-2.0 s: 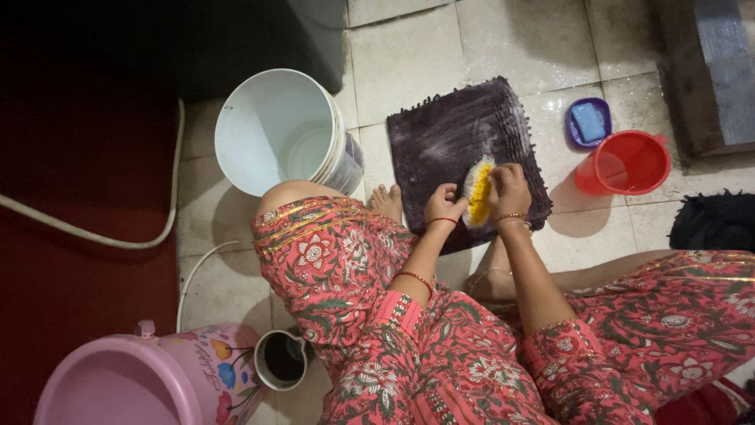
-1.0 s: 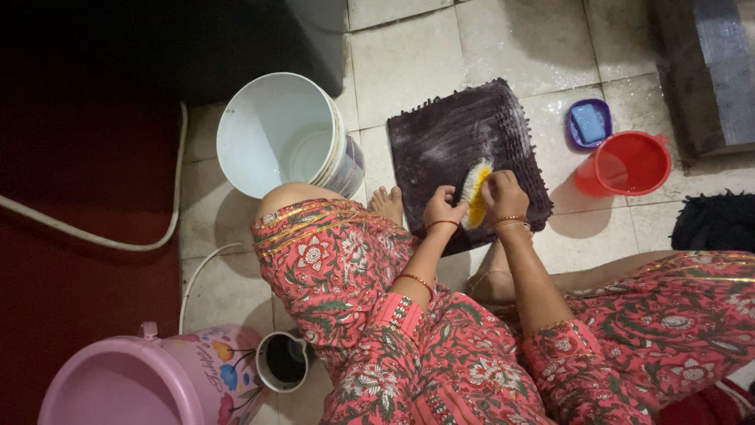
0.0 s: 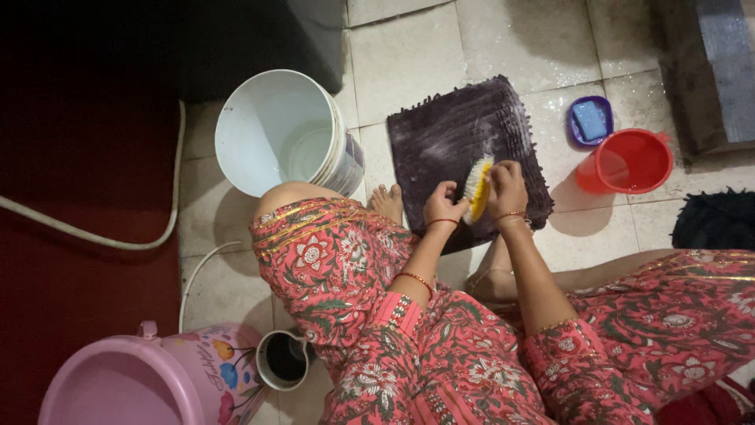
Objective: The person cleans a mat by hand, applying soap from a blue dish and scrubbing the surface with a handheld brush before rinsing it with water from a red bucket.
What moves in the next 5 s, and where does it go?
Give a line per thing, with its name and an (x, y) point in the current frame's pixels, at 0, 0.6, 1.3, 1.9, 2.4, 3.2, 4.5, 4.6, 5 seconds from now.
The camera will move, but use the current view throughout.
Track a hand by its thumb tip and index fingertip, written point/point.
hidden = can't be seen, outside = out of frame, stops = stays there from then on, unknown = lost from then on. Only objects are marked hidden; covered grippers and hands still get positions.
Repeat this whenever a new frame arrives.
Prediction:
yellow and white scrub brush: (478, 190) (477, 188) (479, 190) (479, 194) (481, 207) (476, 202) (468, 199) stops
right hand: (488, 177)/(491, 173) (512, 162)/(505, 169) (499, 170)/(500, 170) (507, 161)/(505, 162) (510, 157)/(507, 160) (482, 181)/(484, 177) (478, 188)/(475, 186) (477, 190)/(478, 185) (485, 186)/(486, 184)

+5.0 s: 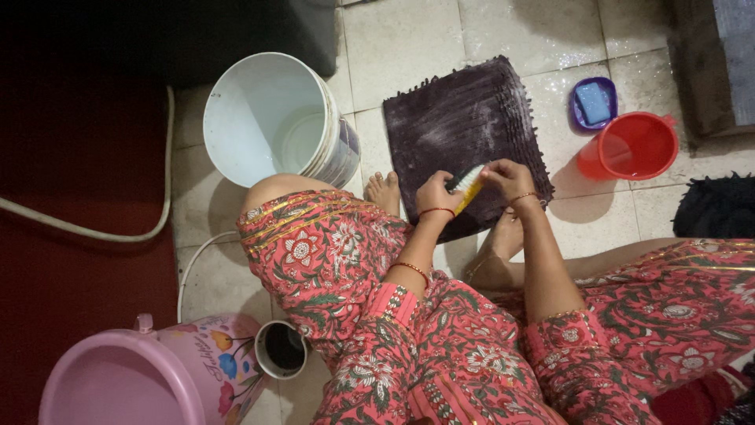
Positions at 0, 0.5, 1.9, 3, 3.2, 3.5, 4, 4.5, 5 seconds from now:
right hand: (484, 174)/(484, 172) (477, 174)/(476, 170) (482, 163)/(483, 161) (486, 160)/(489, 159) (488, 158)/(490, 158) (497, 151)/(496, 151) (482, 163)/(486, 161) (504, 147)/(501, 148) (534, 139)/(533, 143)

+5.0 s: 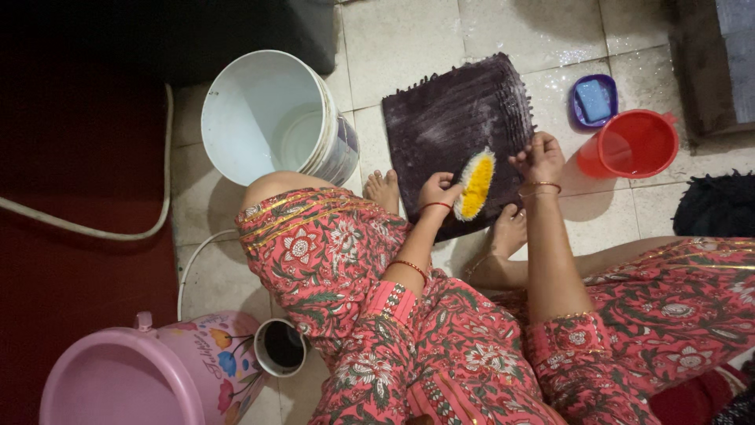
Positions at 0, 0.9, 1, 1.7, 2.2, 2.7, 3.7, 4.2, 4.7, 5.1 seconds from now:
yellow and white scrub brush: (475, 184) (465, 175) (466, 174) (467, 179) (464, 184) (466, 185) (468, 184) (465, 184) (441, 183) (431, 187)
left hand: (462, 186)/(452, 177) (451, 178)/(441, 173) (451, 178)/(440, 172) (454, 183)/(441, 176) (451, 186)/(439, 179) (452, 188)/(440, 180) (453, 188)/(443, 182) (452, 189)/(441, 181) (445, 186)/(437, 172) (515, 136)/(515, 123)
right hand: (536, 135)/(535, 138) (571, 131)/(565, 124) (565, 136)/(563, 123) (685, 97)/(695, 81) outside outside unknown

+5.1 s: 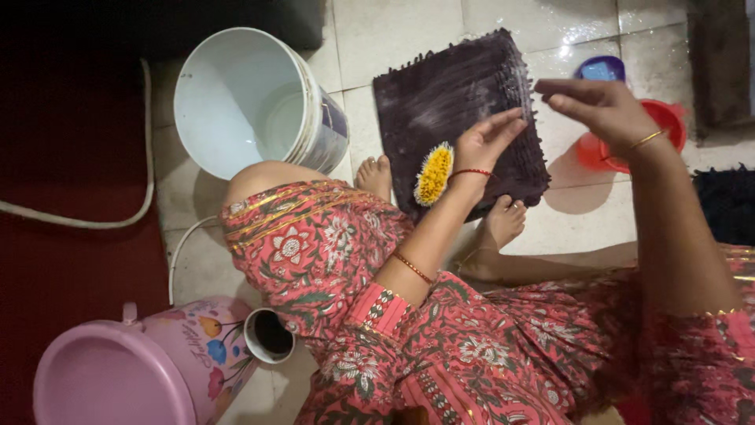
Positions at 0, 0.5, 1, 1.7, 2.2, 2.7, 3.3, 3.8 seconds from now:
left hand: (519, 127)/(520, 112) (497, 127)/(500, 126) (471, 115)/(472, 114) (483, 123)/(463, 101) (486, 124)/(479, 108) (486, 134)/(485, 123) (449, 123)/(455, 120) (454, 141)/(464, 138)
right hand: (554, 102)/(545, 86) (528, 120)/(522, 98) (641, 83)/(644, 43) (485, 136)/(496, 126) (649, 76)/(652, 67) outside (632, 119)/(628, 126) (499, 142)/(487, 145)

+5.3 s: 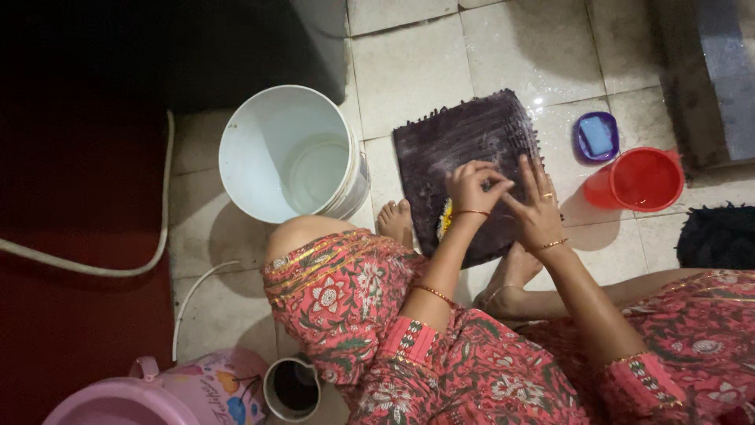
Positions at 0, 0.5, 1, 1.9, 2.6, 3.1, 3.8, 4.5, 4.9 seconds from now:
yellow and white scrub brush: (446, 218) (446, 218) (446, 218) (446, 218) (446, 218) (446, 218) (450, 212) (454, 206) (455, 205)
red plastic mug: (637, 181) (637, 181) (637, 181) (637, 181) (637, 181) (637, 181) (637, 181) (604, 188) (500, 224)
left hand: (511, 184)/(501, 182) (477, 170)/(469, 170) (466, 169)/(466, 169) (487, 179)/(490, 180) (468, 180)/(471, 180) (440, 183)/(437, 180) (467, 198)/(468, 194) (463, 204)/(460, 204) (468, 207)/(469, 209)
right hand: (505, 216)/(500, 191) (509, 202)/(508, 183) (560, 184)/(575, 168) (502, 193)/(507, 181) (589, 147)/(603, 145) (669, 142)/(670, 141) (495, 200)/(487, 198) (582, 200)/(587, 202) (506, 246)/(519, 245)

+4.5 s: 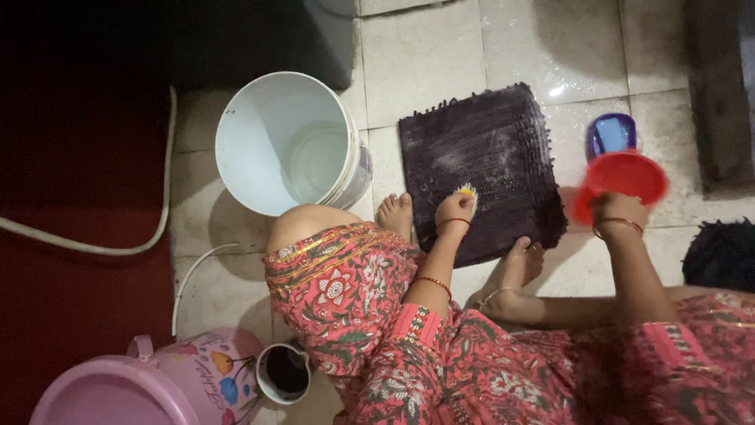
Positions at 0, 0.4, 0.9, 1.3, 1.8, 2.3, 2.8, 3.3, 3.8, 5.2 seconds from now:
red plastic mug: (621, 189) (512, 223) (515, 254) (505, 249) (536, 221) (508, 269) (536, 237) (514, 256) (537, 213) (621, 175)
left hand: (472, 199)/(469, 198) (477, 201)/(478, 204) (480, 214)/(476, 210) (466, 205)/(457, 200) (442, 200)/(428, 185) (492, 231)/(489, 233) (466, 202)/(463, 202) (471, 208)/(466, 209) (457, 200)/(456, 199) (463, 206)/(463, 204)
right hand: (595, 200)/(600, 202) (516, 245)/(529, 244) (509, 261)/(526, 262) (505, 269)/(515, 269) (529, 237)/(533, 237) (487, 285)/(504, 265) (514, 251)/(529, 244) (486, 257)/(508, 247) (516, 218)/(537, 213) (598, 185)/(609, 183)

